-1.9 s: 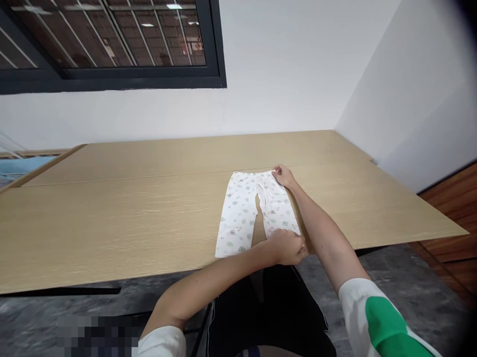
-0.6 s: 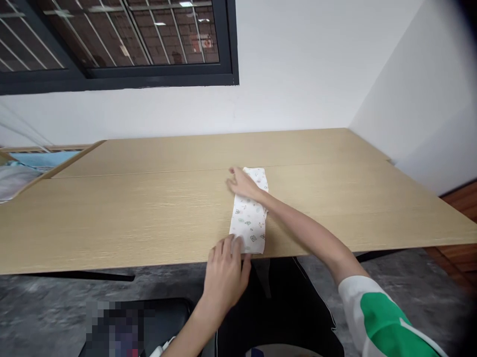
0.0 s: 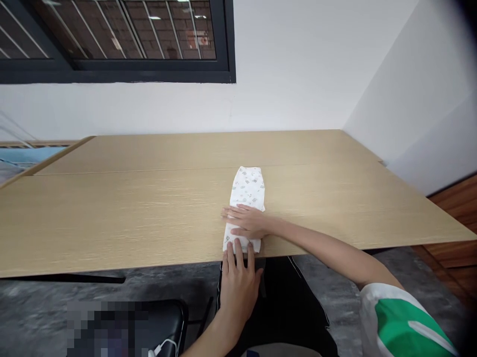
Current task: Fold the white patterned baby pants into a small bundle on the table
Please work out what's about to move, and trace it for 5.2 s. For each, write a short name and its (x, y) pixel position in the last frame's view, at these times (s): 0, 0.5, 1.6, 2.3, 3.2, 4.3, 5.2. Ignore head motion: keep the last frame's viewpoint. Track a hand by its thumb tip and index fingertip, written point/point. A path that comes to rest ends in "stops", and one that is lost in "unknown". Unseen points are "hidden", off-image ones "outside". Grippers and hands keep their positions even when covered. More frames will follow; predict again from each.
white patterned baby pants: (246, 202) (246, 202) (255, 213) (261, 213) (253, 201) (254, 205) (255, 215)
left hand: (256, 266)/(250, 244) (257, 271)/(251, 245) (233, 266)/(258, 252) (248, 256)/(251, 249) (261, 241)/(257, 224) (261, 242)/(258, 223) (269, 259)/(258, 236)
right hand: (231, 233)/(220, 220) (237, 186)/(235, 176) (263, 267)/(255, 252) (283, 216)/(270, 211) (243, 212)/(234, 198) (242, 202)/(235, 190) (273, 263)/(261, 227)

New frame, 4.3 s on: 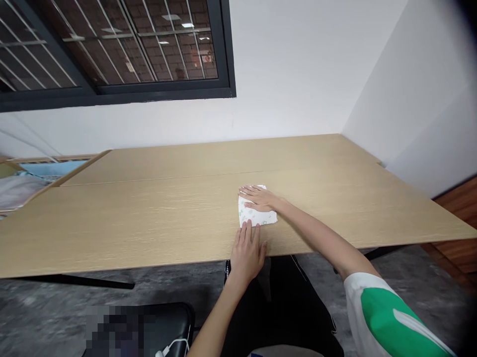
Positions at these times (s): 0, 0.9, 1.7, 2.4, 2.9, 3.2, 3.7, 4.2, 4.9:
white patterned baby pants: (256, 208) (257, 217) (262, 215) (262, 195) (261, 184) stops
left hand: (263, 242)/(259, 224) (270, 259)/(259, 236) (248, 221)/(244, 212) (247, 199)/(249, 194) (261, 188)/(261, 177) (261, 192)/(258, 180) (256, 189)/(249, 181) (257, 190)/(252, 180) (259, 196)/(255, 182)
right hand: (244, 205)/(238, 195) (274, 261)/(262, 228) (275, 209)/(273, 210) (270, 188)/(272, 187) (259, 182)/(254, 178) (256, 188)/(254, 179) (258, 188)/(260, 178) (262, 185)/(262, 178) (264, 196)/(263, 179)

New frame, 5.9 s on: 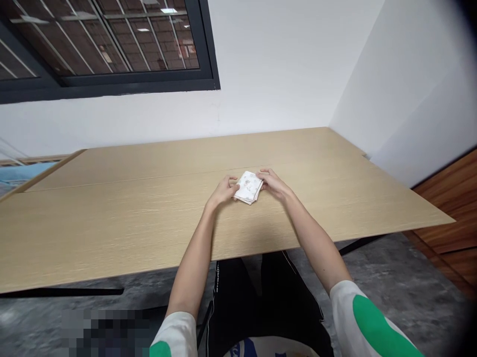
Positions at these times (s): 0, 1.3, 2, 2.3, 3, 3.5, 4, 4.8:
white patterned baby pants: (249, 187) (247, 191) (272, 205) (356, 283) (304, 261) (299, 251) (290, 252) (257, 221)
left hand: (240, 186)/(237, 179) (248, 199)/(236, 186) (268, 202)/(264, 199) (303, 245)/(301, 242) (293, 266)/(305, 247) (302, 245)/(304, 241) (268, 218)/(272, 211) (228, 181)/(233, 180)
right hand: (255, 176)/(259, 171) (246, 183)/(243, 175) (275, 194)/(279, 193) (370, 254)/(369, 247) (313, 246)/(324, 241) (302, 249)/(314, 228) (347, 247)/(355, 237) (272, 175)/(267, 174)

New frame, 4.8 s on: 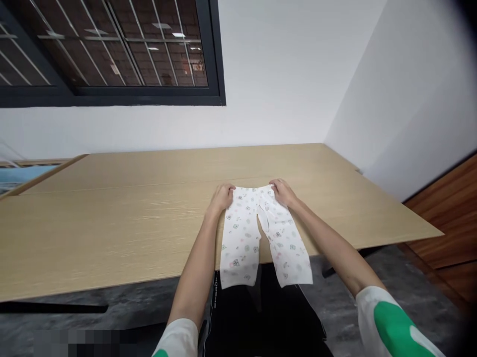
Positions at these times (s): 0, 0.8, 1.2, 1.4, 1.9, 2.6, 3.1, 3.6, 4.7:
white patterned baby pants: (259, 230) (259, 230) (257, 221) (257, 219) (256, 217) (255, 218) (247, 220) (242, 225) (236, 226)
left hand: (231, 190)/(236, 189) (232, 198)/(236, 197) (232, 194)/(236, 188) (235, 192)/(237, 187) (298, 246)/(294, 243) (298, 255)/(302, 249) (267, 250)/(264, 250) (234, 260)/(229, 264) (222, 265)/(216, 263)
right hand: (274, 186)/(269, 184) (269, 193)/(264, 191) (268, 186)/(262, 184) (268, 185)/(262, 184) (269, 179)/(268, 179) (267, 176)/(268, 174) (251, 173)/(253, 169) (235, 180)/(236, 176) (222, 186)/(222, 182)

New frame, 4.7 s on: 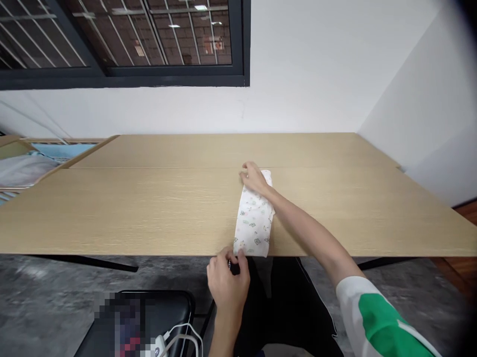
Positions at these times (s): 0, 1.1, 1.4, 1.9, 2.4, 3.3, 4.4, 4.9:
white patterned baby pants: (254, 215) (257, 214) (268, 210) (269, 207) (279, 224) (271, 201) stops
left hand: (239, 252)/(234, 248) (264, 266)/(264, 251) (282, 260)/(283, 243) (267, 256)/(273, 247) (264, 264)/(276, 259) (278, 233)/(274, 218) (280, 228)/(274, 218) (308, 177)/(302, 184)
right hand: (242, 173)/(241, 169) (251, 183)/(247, 174) (256, 179)/(250, 172) (278, 230)/(270, 224) (301, 261)/(288, 254) (274, 186)/(271, 179) (258, 194)/(254, 181) unknown

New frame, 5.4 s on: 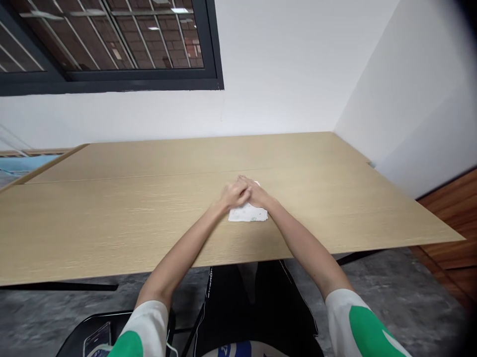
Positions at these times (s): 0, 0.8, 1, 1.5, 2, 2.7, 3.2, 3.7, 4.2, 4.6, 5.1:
white patterned baby pants: (248, 207) (251, 200) (249, 192) (248, 190) (249, 189) (250, 190) (249, 187) (249, 197) stops
left hand: (251, 189)/(248, 195) (240, 216)/(242, 213) (242, 201)/(243, 200) (242, 194)/(240, 192) (241, 191)/(241, 183) (248, 199)/(243, 183) (245, 197)/(245, 187) (241, 201)/(238, 189) (240, 205)/(231, 198) (242, 207)/(230, 197) (241, 197)/(233, 199)

